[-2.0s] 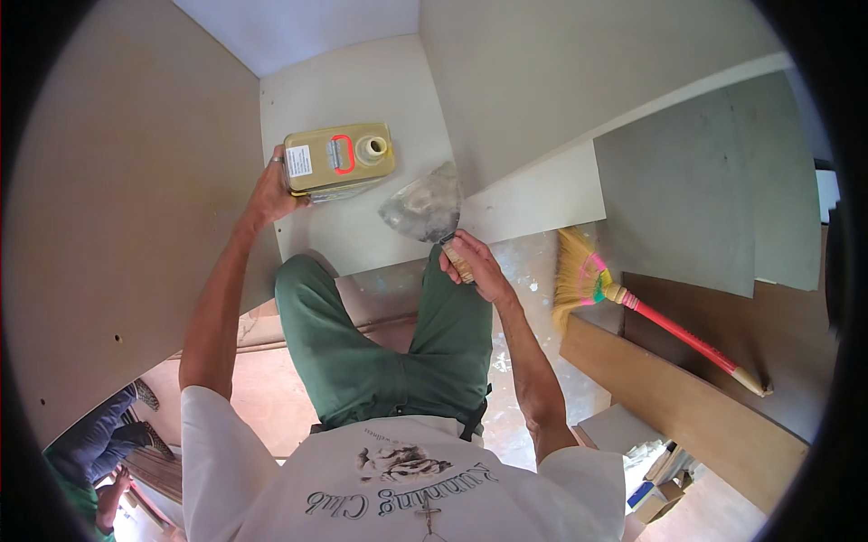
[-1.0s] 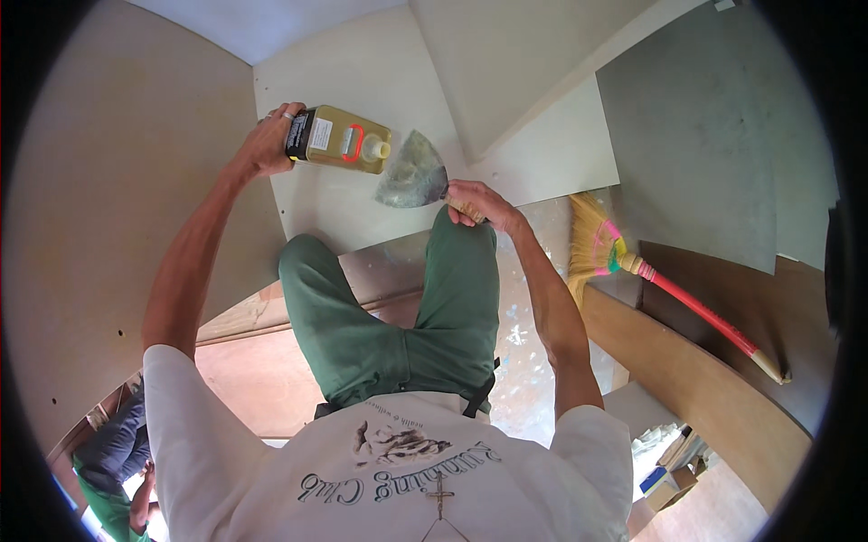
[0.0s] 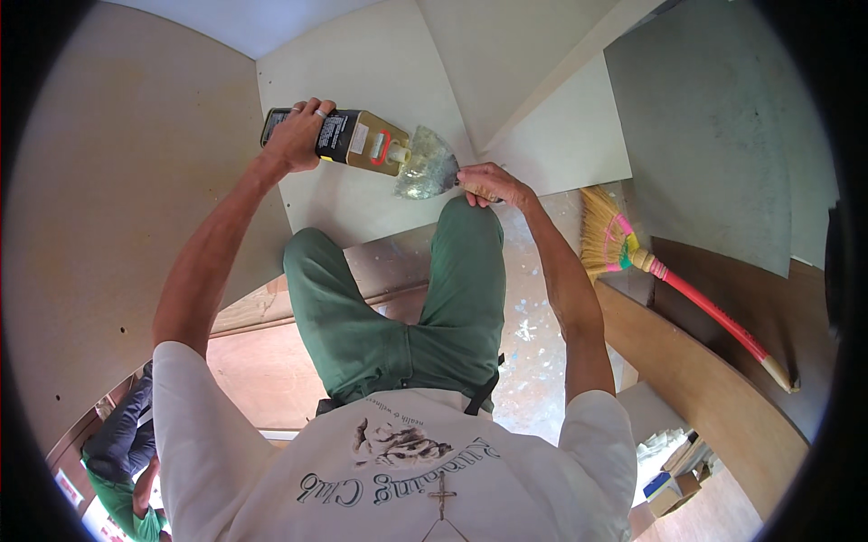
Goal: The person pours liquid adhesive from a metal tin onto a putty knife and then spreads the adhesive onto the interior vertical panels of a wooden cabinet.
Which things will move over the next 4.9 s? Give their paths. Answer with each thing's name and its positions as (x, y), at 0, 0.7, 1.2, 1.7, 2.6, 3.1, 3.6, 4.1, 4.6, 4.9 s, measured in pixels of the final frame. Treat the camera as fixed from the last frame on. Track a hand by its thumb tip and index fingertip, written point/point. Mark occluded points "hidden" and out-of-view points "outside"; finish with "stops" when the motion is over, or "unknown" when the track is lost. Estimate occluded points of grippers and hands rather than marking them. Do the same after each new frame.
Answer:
gold metal adhesive tin: (339, 138) (340, 137) (341, 134) (340, 134) (337, 131) (347, 144) (342, 153) (332, 160) (341, 154) (350, 150)
wide putty knife with wooden handle: (438, 171) (441, 169) (441, 170) (441, 168) (439, 167) (439, 166) (422, 150) (398, 151) (336, 27) hidden
left hand: (309, 149)/(331, 110) (317, 151)/(340, 110) (316, 149)/(339, 107) (316, 148)/(338, 105) (315, 148)/(338, 106) (306, 169)/(311, 121) (325, 198)/(300, 151) (342, 197)/(314, 161) (350, 194)/(302, 168) (353, 192)/(305, 165)
right hand: (458, 174)/(462, 189) (460, 173)/(466, 185) (459, 174)/(464, 186) (459, 173)/(464, 184) (458, 173)/(465, 186) (460, 173)/(468, 185) (446, 155)/(457, 169) (423, 152)/(439, 183) (389, 26)/(378, 64) unknown

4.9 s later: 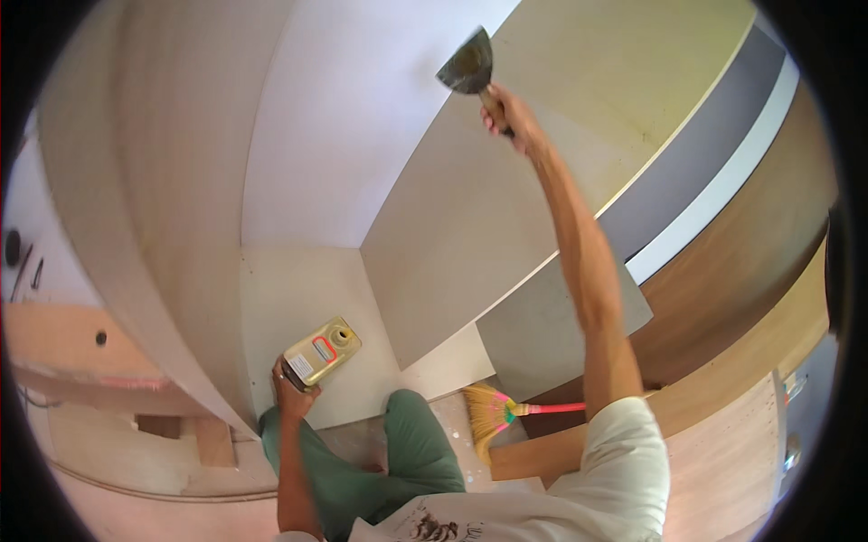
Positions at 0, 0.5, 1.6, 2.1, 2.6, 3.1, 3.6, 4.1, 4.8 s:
wide putty knife with wooden handle: (476, 77) (498, 86) (543, 106) (621, 169) (639, 181) (463, 108) (446, 103) (456, 104) (441, 127)
right hand: (484, 89)/(472, 100) (508, 104)/(509, 102) (560, 124)/(555, 117) (655, 198)/(637, 184) (671, 221)/(652, 194) (466, 129)/(466, 121) (442, 124)/(444, 125) (447, 139)/(447, 139) (461, 159)/(456, 156)

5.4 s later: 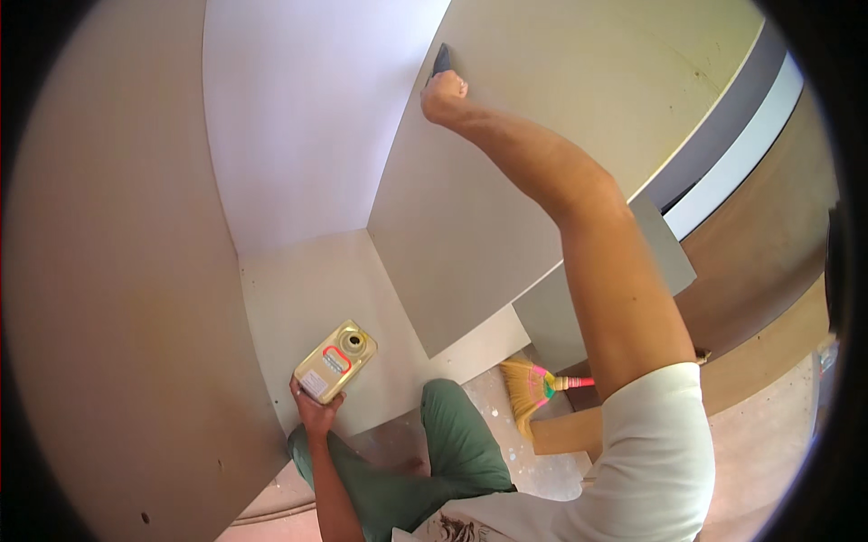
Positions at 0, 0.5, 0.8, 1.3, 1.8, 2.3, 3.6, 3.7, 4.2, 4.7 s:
gold metal adhesive tin: (334, 362) (343, 348) (344, 345) (341, 347) (344, 347) (346, 349) (343, 347) (342, 346) (338, 347) (322, 359)
wide putty knife with wooden handle: (442, 64) (509, 95) (547, 128) (619, 220) (620, 200) (502, 92) (644, 217) (669, 248) (554, 340) (479, 334)
right hand: (450, 109)/(447, 105) (520, 138)/(515, 135) (568, 179)/(559, 172) (651, 272)/(637, 234) (650, 252)/(635, 216) (521, 116)/(517, 112) (680, 265)/(665, 237) (698, 297)/(684, 265) (585, 369)/(558, 379) (502, 370)/(491, 344)

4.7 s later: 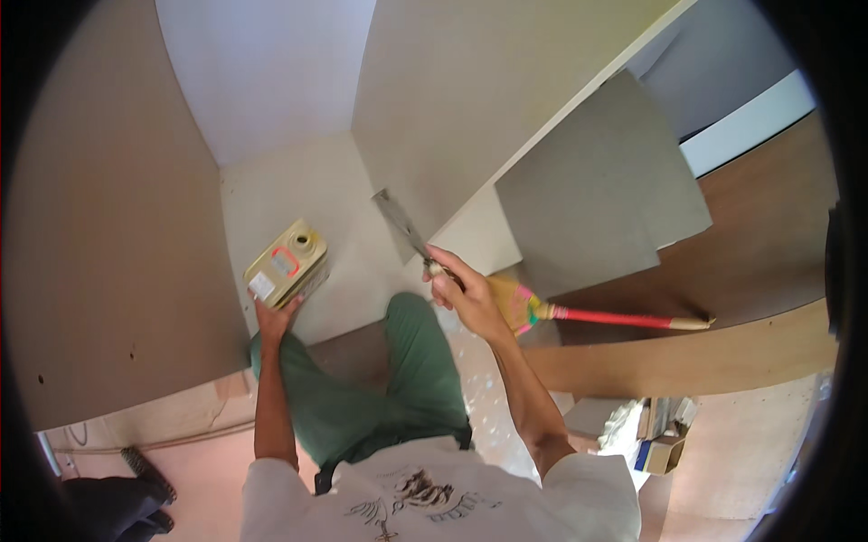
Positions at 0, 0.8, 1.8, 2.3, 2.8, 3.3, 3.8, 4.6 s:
gold metal adhesive tin: (286, 266) (298, 256) (304, 255) (303, 255) (305, 253) (302, 253) (303, 251) (288, 267)
wide putty knife with wooden handle: (411, 234) (632, 126) (538, 1) (581, 42) (560, 6) (555, 16) (625, 222) (381, 237)
right hand: (436, 278)/(425, 247) (678, 205)/(650, 153) (585, 46)/(550, 9) (636, 98)/(626, 81) (618, 58)/(593, 30) (597, 66)/(588, 57) (645, 301)/(649, 239) (403, 253)/(385, 268)

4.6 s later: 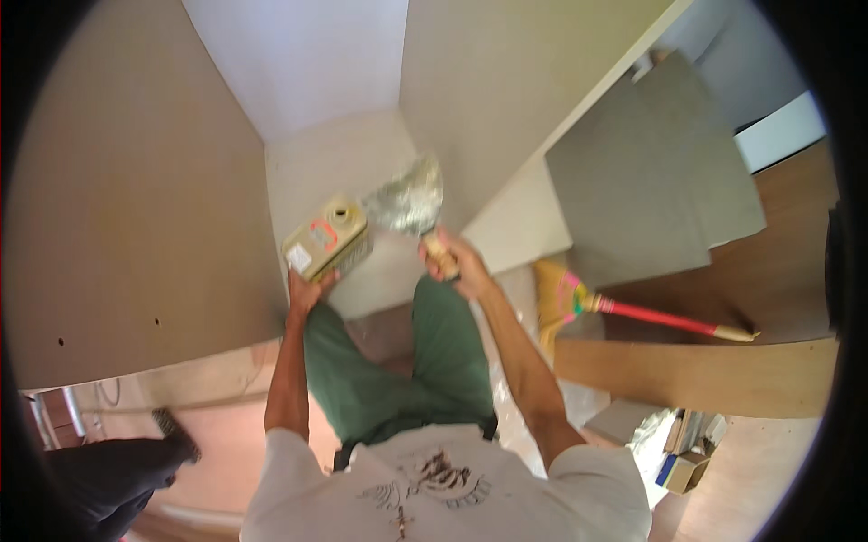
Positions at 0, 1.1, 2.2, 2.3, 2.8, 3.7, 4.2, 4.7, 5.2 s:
gold metal adhesive tin: (327, 241) (326, 212) (332, 214) (332, 216) (334, 215) (330, 221) (333, 216) (329, 219) (339, 222)
wide putty knife with wooden handle: (419, 213) (416, 236) (409, 246) stops
left hand: (336, 276)/(318, 256) (300, 240)/(295, 190) (304, 231)/(320, 189) (304, 231)/(322, 191) (306, 231)/(325, 191) (302, 235)/(324, 193) (304, 232)/(323, 190) (301, 233)/(321, 189) (307, 244)/(317, 195)
right hand: (442, 230)/(423, 246) (436, 242)/(428, 257) (425, 248)/(420, 262) stops

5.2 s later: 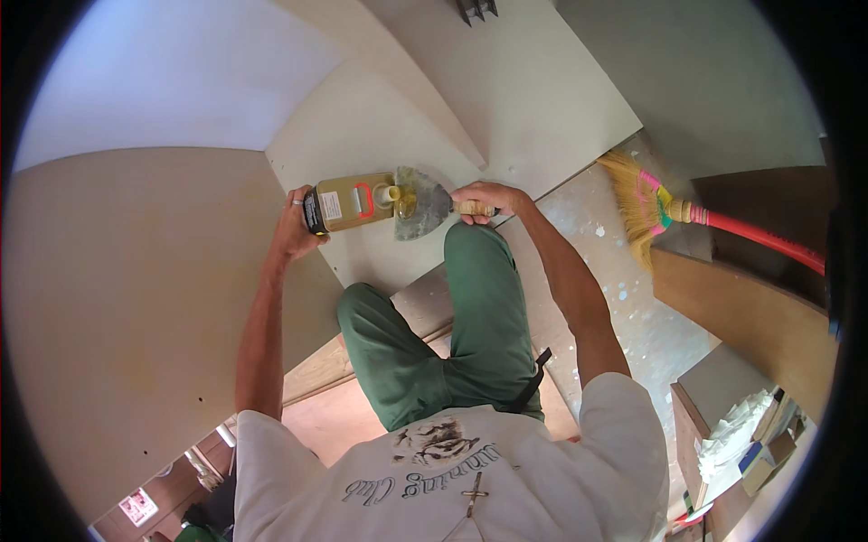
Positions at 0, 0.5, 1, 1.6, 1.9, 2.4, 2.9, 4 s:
gold metal adhesive tin: (349, 203) (347, 231) (330, 257) (349, 222) (351, 225) (352, 215) (353, 206) (354, 219)
wide putty knife with wooden handle: (435, 205) (437, 207) (389, 215) (184, 8) outside outside outside outside
left hand: (325, 239)/(313, 189) (351, 269)/(317, 225) (361, 274)/(322, 248) (387, 242)/(338, 236) (383, 244)/(337, 242) (387, 242)/(334, 241) (367, 249)/(342, 236) (369, 256)/(347, 246)
right hand: (452, 196)/(460, 213) (456, 199)/(471, 219) (417, 205)/(430, 220) (204, 7)/outside outside outside outside outside

